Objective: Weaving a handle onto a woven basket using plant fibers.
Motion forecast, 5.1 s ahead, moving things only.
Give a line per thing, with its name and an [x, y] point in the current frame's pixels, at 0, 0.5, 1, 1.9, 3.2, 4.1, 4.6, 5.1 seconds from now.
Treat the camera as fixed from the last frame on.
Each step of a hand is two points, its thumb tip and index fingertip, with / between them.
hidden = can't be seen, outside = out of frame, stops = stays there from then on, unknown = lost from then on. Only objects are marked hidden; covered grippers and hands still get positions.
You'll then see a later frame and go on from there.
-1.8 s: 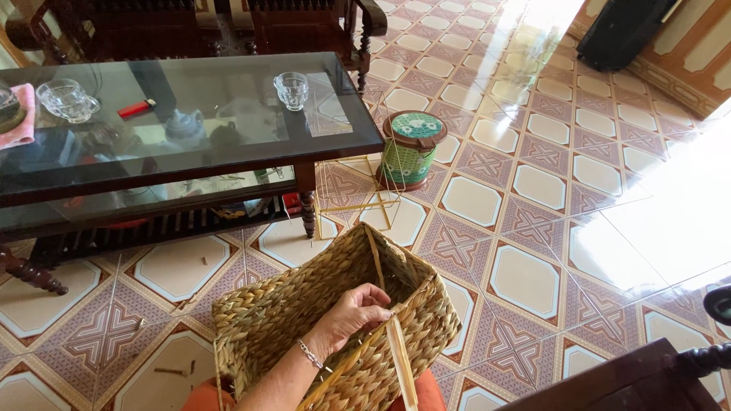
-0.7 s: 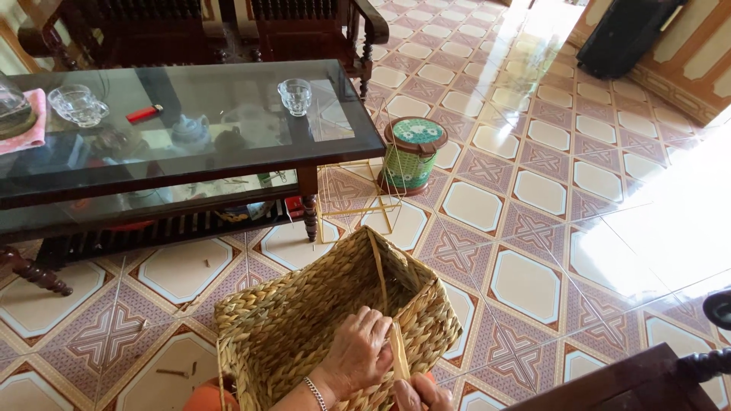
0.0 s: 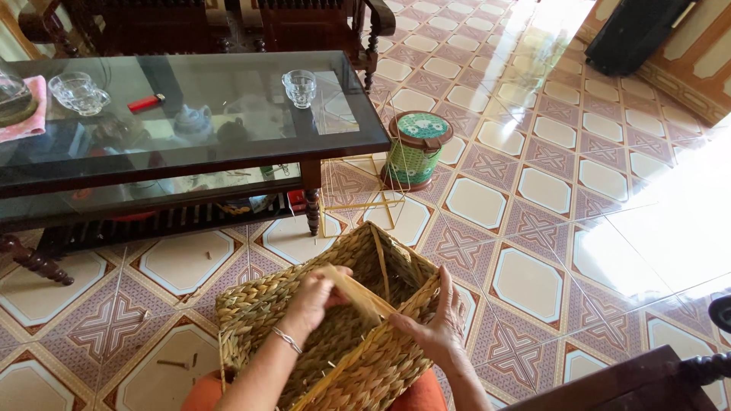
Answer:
pale plant fiber strip: [352, 290] [327, 282] [346, 282] [349, 281] [397, 374] [387, 372] [347, 342] [339, 289]
left hand: [343, 270]/[350, 279] [294, 258]/[281, 239] [320, 266]/[331, 283] [378, 321]/[386, 302] [378, 323]/[379, 320] [379, 339]/[376, 326] [377, 309]/[368, 325] [320, 265]/[298, 251]
right hand: [391, 319]/[445, 267] [387, 326]/[447, 270] [391, 327]/[450, 274] [386, 334]/[447, 281] [399, 358]/[397, 345] [385, 384]/[386, 382] [395, 327]/[391, 305] [385, 324]/[388, 317]

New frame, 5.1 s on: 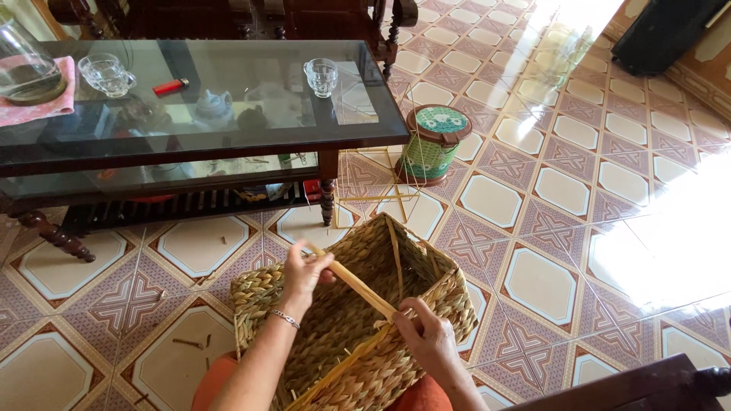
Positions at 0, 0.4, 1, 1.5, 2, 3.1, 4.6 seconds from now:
pale plant fiber strip: [352, 281] [349, 287] [360, 287] [369, 286] [364, 290] [388, 348] [390, 369]
left hand: [333, 257]/[312, 241] [309, 270]/[312, 257] [375, 310]/[379, 307] [387, 321]/[386, 313] [384, 320]/[390, 311] [382, 331]/[385, 314] [386, 340]/[390, 328]
right hand: [397, 318]/[400, 311] [390, 334]/[397, 302] [392, 335]/[399, 308] [392, 337]/[399, 310] [394, 337]/[405, 302] [406, 389]/[404, 389] [394, 393]/[398, 401]

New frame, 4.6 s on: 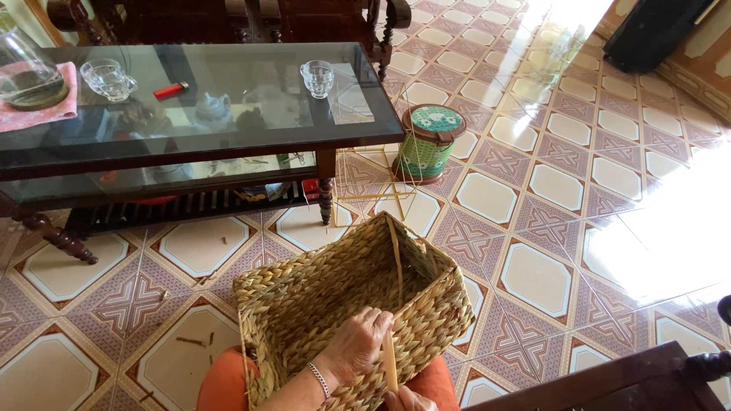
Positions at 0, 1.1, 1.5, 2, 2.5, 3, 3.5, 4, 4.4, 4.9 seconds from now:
pale plant fiber strip: [389, 363] [355, 289] [348, 284] [352, 281] [364, 281] [376, 280] [372, 290] [383, 374] [383, 368] [382, 362]
left hand: [384, 332]/[388, 321] [349, 276]/[350, 276] [331, 267]/[327, 252] [333, 273]/[348, 294] [373, 317]/[375, 309] [378, 325]/[382, 311] [376, 320]/[379, 314] [372, 330]/[378, 317] [376, 335]/[372, 333] [378, 332]/[371, 335]
right hand: [393, 387]/[397, 394] [391, 326]/[395, 301] [383, 331]/[395, 303] [382, 333]/[394, 307] [383, 337]/[396, 307] [382, 335]/[396, 303] [385, 347]/[389, 346] [393, 383]/[393, 371] [392, 381]/[392, 371] [379, 382]/[381, 391]

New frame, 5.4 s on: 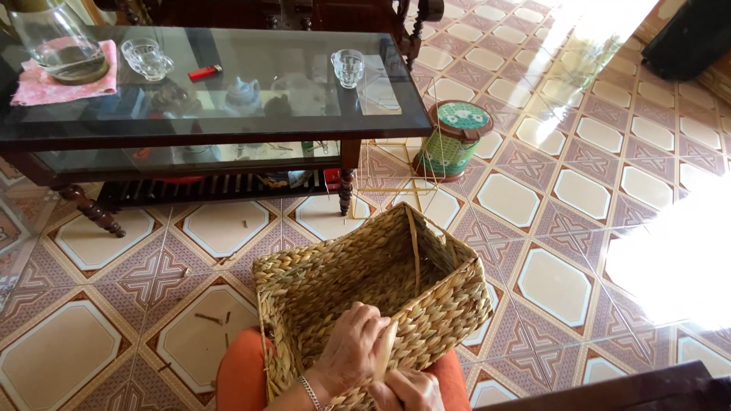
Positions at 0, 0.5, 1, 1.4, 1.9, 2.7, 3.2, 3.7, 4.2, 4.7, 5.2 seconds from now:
rectangular woven basket: [369, 300] [371, 300] [372, 305] [372, 307] [372, 308] [370, 307] [374, 306] [360, 301] [371, 303] [370, 303] [363, 318]
pale plant fiber strip: [385, 352] [361, 287] [354, 282] [367, 285] [379, 285] [383, 333] [387, 375] [416, 350] [412, 360] [412, 362] [355, 314]
left hand: [388, 334]/[386, 317] [362, 282]/[365, 288] [337, 275]/[343, 258] [352, 285]/[363, 299] [382, 326]/[383, 315] [380, 331]/[380, 318] [367, 364]/[352, 362] [391, 337]/[375, 352] [395, 316]/[381, 287] [400, 325]/[401, 304] [379, 315]/[384, 314]
right hand: [389, 366]/[395, 379] [397, 328]/[407, 296] [388, 332]/[411, 293] [391, 337]/[412, 298] [392, 338]/[413, 299] [391, 386]/[395, 386] outside/[434, 399] [427, 339]/[428, 327] [410, 347]/[409, 363] [412, 365]/[416, 381] [411, 319]/[406, 311]

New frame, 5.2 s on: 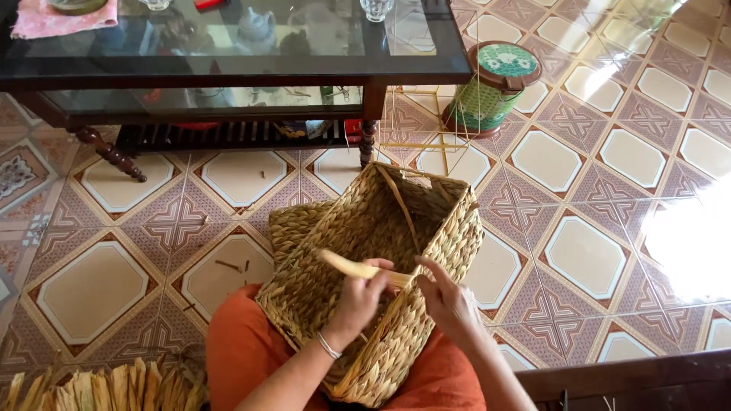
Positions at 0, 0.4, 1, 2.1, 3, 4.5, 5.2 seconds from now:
pale plant fiber strip: [365, 271] [362, 252] [375, 255] [387, 260] [410, 332] [362, 272] [375, 281]
left hand: [390, 273]/[396, 273] [355, 241]/[315, 215] [360, 257]/[343, 255] [395, 279]/[401, 274] [400, 299]/[399, 289] [363, 261]/[365, 262] [344, 273]/[351, 267]
right hand: [425, 281]/[420, 271] [406, 293]/[417, 254] [409, 289]/[418, 253] [411, 297]/[414, 289] [428, 386]/[437, 387] [401, 295]/[402, 265] [398, 301]/[410, 263]

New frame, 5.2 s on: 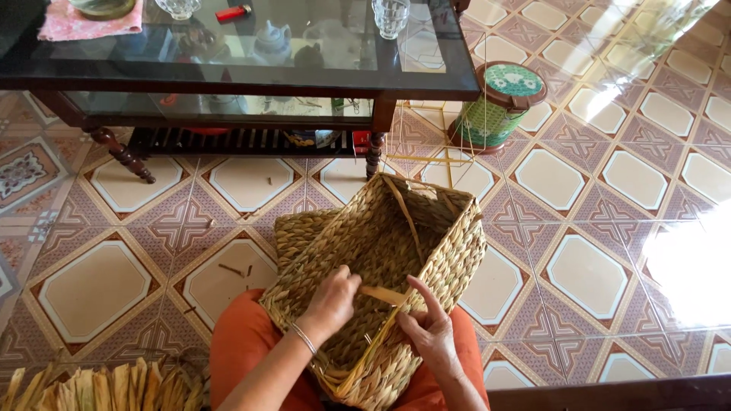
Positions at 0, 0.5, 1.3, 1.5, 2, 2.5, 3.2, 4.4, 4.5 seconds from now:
pale plant fiber strip: [378, 293] [382, 288] [389, 292] [392, 291] [406, 355] [397, 336] [391, 333] [378, 302] [379, 304]
left hand: [348, 284]/[354, 279] [388, 308]/[387, 290] [390, 309]/[389, 284] [392, 309]/[394, 289] [393, 321]/[393, 307] [391, 322]/[385, 310] [393, 319]/[383, 313] [366, 305]/[372, 302] [368, 306]/[375, 301]
right hand: [401, 314]/[414, 277] [403, 317]/[415, 279] [404, 322]/[409, 310] [399, 322]/[404, 316] [421, 399]/[423, 404] [395, 350]/[400, 366] [403, 342]/[400, 355] [395, 326]/[410, 286] [395, 327]/[410, 287]

